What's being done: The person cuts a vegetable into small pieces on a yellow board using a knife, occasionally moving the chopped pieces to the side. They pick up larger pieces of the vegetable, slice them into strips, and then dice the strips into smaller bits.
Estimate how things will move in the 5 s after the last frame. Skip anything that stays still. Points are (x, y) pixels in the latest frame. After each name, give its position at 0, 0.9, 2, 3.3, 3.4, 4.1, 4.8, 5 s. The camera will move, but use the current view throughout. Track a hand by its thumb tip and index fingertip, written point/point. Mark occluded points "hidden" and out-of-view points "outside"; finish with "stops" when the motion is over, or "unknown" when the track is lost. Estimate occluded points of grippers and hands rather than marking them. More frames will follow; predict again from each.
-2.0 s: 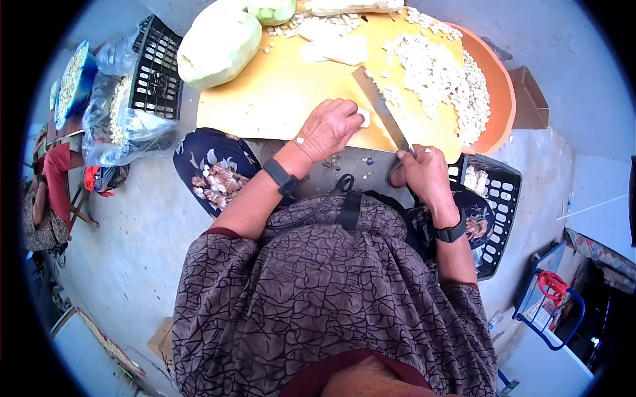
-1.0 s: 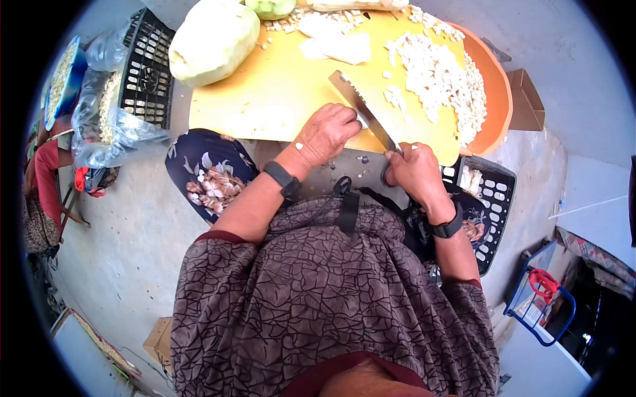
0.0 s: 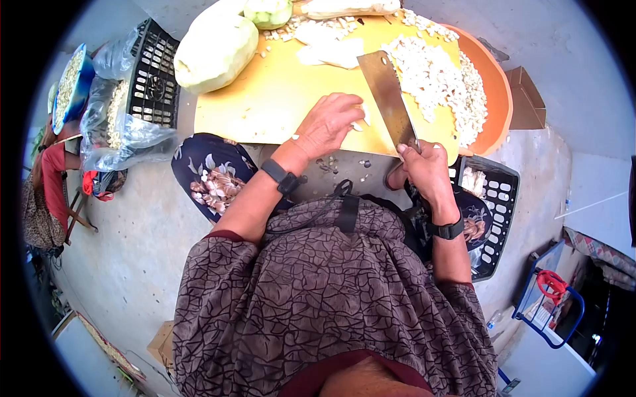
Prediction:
cleaver knife: (391, 103) (373, 125) (359, 108) (398, 111) (402, 110) (382, 118) (375, 117) (373, 111)
small bunch of white vegetable strips: (360, 119) (360, 120) (358, 122) (377, 115) (378, 116) (372, 118) stops
left hand: (351, 125)/(363, 116) (353, 129)/(359, 124) (349, 127)/(356, 123) (372, 121)/(380, 112) (371, 122)/(380, 114) (365, 124)/(368, 119) stops
right hand: (399, 146)/(401, 155) (388, 165)/(395, 168) (377, 146)/(386, 150) (404, 152)/(410, 161) (406, 151)/(412, 162) (396, 156)/(403, 164) (390, 154)/(396, 161) (390, 149)/(396, 154)

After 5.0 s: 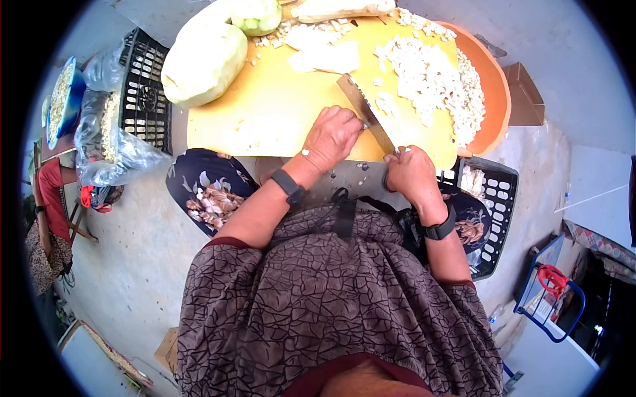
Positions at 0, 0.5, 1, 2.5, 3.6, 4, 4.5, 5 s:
cleaver knife: (369, 118) (356, 135) (401, 108) (388, 117) (355, 121) (353, 116) (359, 127) (347, 119)
white vegetable slice: (338, 58) (338, 58) (333, 60) (353, 128) (355, 132) stops
left hand: (356, 131)/(360, 127) (304, 81)/(308, 79) (323, 83)/(327, 66) (337, 137)/(349, 126) (346, 137)/(349, 132) (341, 137)/(348, 132) stops
right hand: (387, 157)/(394, 162) (377, 177)/(382, 180) (408, 147)/(413, 154) (405, 152)/(411, 152) (386, 161)/(388, 164) (382, 153)/(386, 157) (383, 166)/(391, 172) (374, 156)/(380, 159)

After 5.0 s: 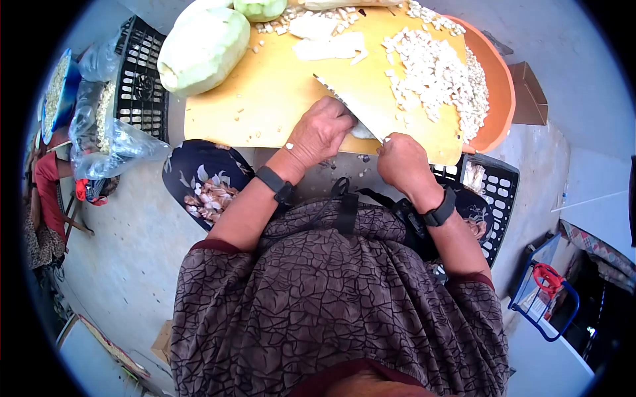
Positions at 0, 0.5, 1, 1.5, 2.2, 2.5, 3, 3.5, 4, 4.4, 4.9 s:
cleaver knife: (354, 111) (355, 102) (357, 116) (348, 109) (351, 117) (337, 105) (360, 81) (408, 95) (408, 112) (393, 118) (395, 118)
left hand: (345, 127)/(353, 122) (344, 128)/(348, 126) (342, 127)/(347, 125) (341, 127)/(348, 124) (338, 129)/(342, 125) (337, 130)/(341, 126) (340, 127)/(344, 125) (362, 144)/(368, 140) (376, 171)/(384, 167) (354, 126)/(362, 116) (356, 135)/(373, 113)
right hand: (380, 150)/(386, 153) (383, 144)/(384, 147) (384, 159)/(390, 163) (377, 150)/(380, 153) (380, 159)/(388, 159) (372, 148)/(373, 152) (373, 130)/(381, 137) (412, 142)/(410, 143) (416, 155)/(419, 149) (416, 162)/(420, 156) (409, 160)/(412, 148)

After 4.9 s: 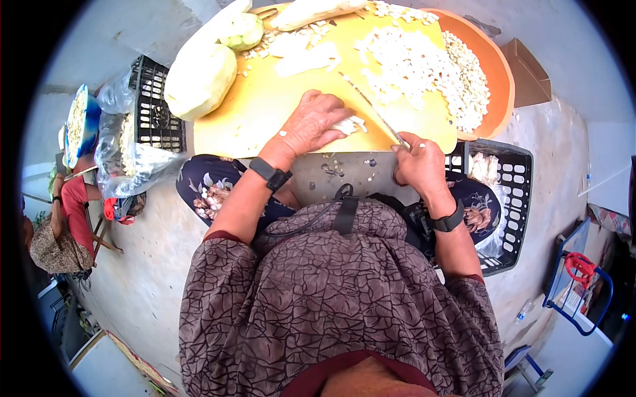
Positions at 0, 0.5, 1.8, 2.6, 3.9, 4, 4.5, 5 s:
cleaver knife: (376, 112) (382, 101) (376, 105) (373, 106) (367, 104) (369, 103) (365, 103) (354, 102)
bunch of long white vegetable strips: hidden hidden (320, 92) (326, 84) (309, 84) stops
left hand: (341, 134)/(352, 111) (340, 125)/(339, 103) (327, 133)/(333, 123) (321, 94)/(326, 84) (347, 130)/(343, 114) stops
right hand: (396, 149)/(399, 139) (398, 136)/(403, 133) (393, 137)/(400, 131) (392, 138)/(399, 132) (385, 141)/(386, 139) (386, 140)/(389, 137) (388, 141)/(391, 153) (373, 136)/(384, 142)

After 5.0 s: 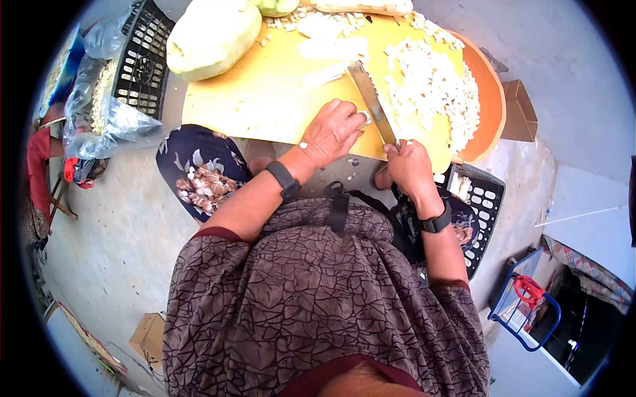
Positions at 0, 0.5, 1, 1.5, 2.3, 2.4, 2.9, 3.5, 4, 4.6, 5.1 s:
cleaver knife: (374, 106) (372, 118) (375, 103) (365, 122) (362, 126) (361, 125) (370, 116) (351, 122) (366, 137) (400, 118) (391, 116)
bunch of white vegetable strips: (363, 119) (357, 120) (355, 125) (351, 124) (349, 127) (349, 126) (346, 127) (346, 128) hidden hidden hidden
bunch of long white vegetable strips: (325, 75) (325, 75) (325, 75) (325, 75) (325, 75) (325, 75) (325, 75) (325, 75) (321, 69) (337, 86) (338, 96)
left hand: (356, 133)/(362, 120) (348, 134)/(355, 124) (350, 137)/(355, 126) (341, 134)/(348, 126) (341, 136)/(343, 128) (341, 134)/(343, 128) (336, 137)/(337, 128) (337, 132)/(339, 130) (321, 93)/(320, 87) (327, 98)/(337, 92) (328, 112)/(337, 95)
right hand: (385, 146)/(392, 152) (388, 162)/(395, 170) (384, 144)/(389, 152) (380, 163)/(388, 171) (378, 168)/(387, 176) (377, 166)/(386, 173) (379, 161)/(384, 170) (368, 163)/(375, 170) (382, 178)/(387, 181) (408, 157)/(413, 166) (400, 157)/(403, 164)

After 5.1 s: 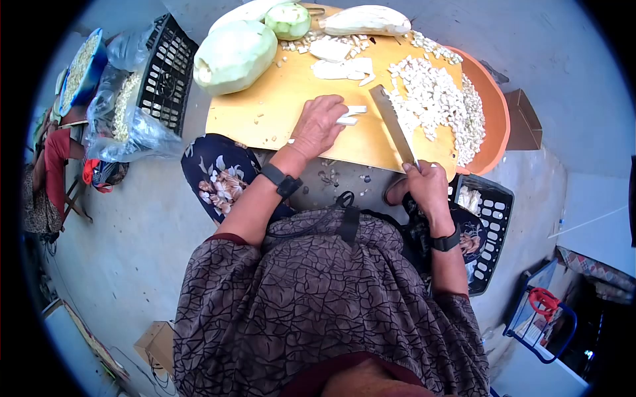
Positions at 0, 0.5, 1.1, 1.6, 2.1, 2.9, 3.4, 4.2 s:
cleaver knife: (396, 128) (378, 137) (375, 137) (370, 134) (370, 125) (358, 126) (358, 126) (354, 118)
bunch of long white vegetable strips: (348, 114) (348, 119) (351, 122) (351, 120) (350, 121) (348, 118) (346, 121) (343, 126)
left hand: (339, 126)/(345, 110) (347, 127)/(349, 108) (345, 129)/(350, 118) (345, 126)/(345, 123) (343, 126)/(347, 117) (339, 127)/(341, 125) (338, 127)/(341, 121) (332, 130)/(336, 120)
right hand: (405, 165)/(409, 173) (391, 173)/(396, 179) (385, 178)/(387, 177) (381, 175)/(386, 181) (379, 163)/(384, 172) (373, 165)/(379, 172) (371, 166)/(380, 175) (368, 159)/(376, 168)

